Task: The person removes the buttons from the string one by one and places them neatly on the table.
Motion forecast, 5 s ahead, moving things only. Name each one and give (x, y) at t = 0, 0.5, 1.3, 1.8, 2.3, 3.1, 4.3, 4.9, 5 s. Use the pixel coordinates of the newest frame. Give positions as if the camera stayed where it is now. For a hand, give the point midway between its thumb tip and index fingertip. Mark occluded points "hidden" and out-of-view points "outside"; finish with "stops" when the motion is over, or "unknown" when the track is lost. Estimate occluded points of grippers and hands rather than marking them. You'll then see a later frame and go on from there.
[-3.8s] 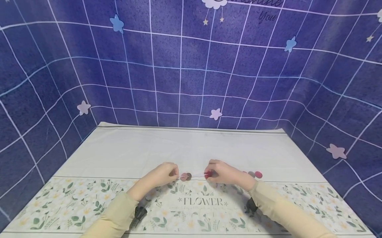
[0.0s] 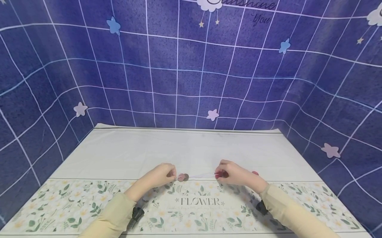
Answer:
red button: (218, 175) (220, 174) (223, 173) (226, 172) (228, 172) (231, 171) (236, 171) (239, 171) (239, 171)
right hand: (212, 177) (214, 176) (217, 175) (219, 175) (222, 174) (226, 173) (231, 172) stops

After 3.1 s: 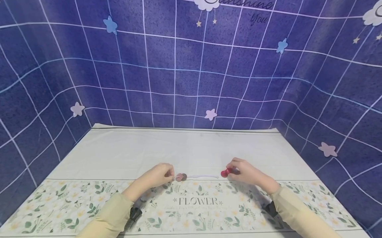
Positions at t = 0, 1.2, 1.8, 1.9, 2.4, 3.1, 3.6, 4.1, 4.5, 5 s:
red button: (229, 171) (234, 170) (237, 171) (237, 171) (240, 171) (243, 170) (245, 171) (248, 171) (251, 170) (253, 169)
right hand: (224, 172) (229, 172) (232, 172) (232, 172) (234, 172) (239, 171) (240, 171) (244, 172) (245, 171) (248, 171)

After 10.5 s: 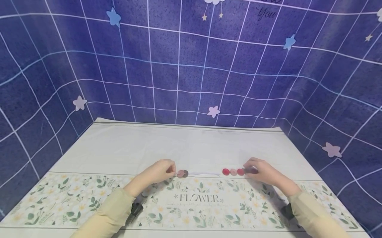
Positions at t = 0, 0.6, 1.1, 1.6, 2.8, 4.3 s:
right hand: (240, 172) (232, 170) (229, 171) (227, 170) (219, 169) (208, 170)

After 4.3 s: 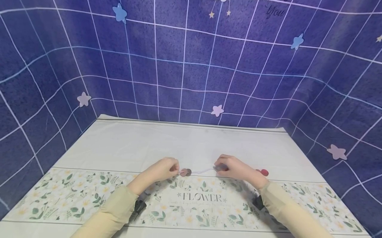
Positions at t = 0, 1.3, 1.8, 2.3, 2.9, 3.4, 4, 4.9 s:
dark brown button: (189, 172) (189, 172) (189, 172) (189, 172) (189, 172) (181, 174) stops
thin white string: (201, 171) (195, 172) (193, 172) (191, 173) (187, 174) hidden hidden hidden
right hand: (212, 169) (202, 171) (198, 171) (193, 171) (185, 172) (181, 173) (178, 175) (176, 176)

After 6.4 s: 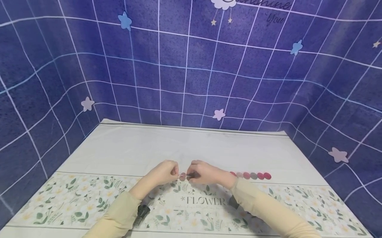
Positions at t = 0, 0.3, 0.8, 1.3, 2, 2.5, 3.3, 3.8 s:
dark brown button: (190, 175) (192, 174) (194, 174) (199, 173) (201, 173) (204, 173) (208, 173) (211, 173)
thin white string: (186, 177) (187, 176) (188, 175) (190, 175) (192, 175) (193, 175) (195, 175) (196, 176)
right hand: (185, 178) (187, 176) (189, 176) (193, 176) (196, 175) (197, 175) (202, 176) (205, 176)

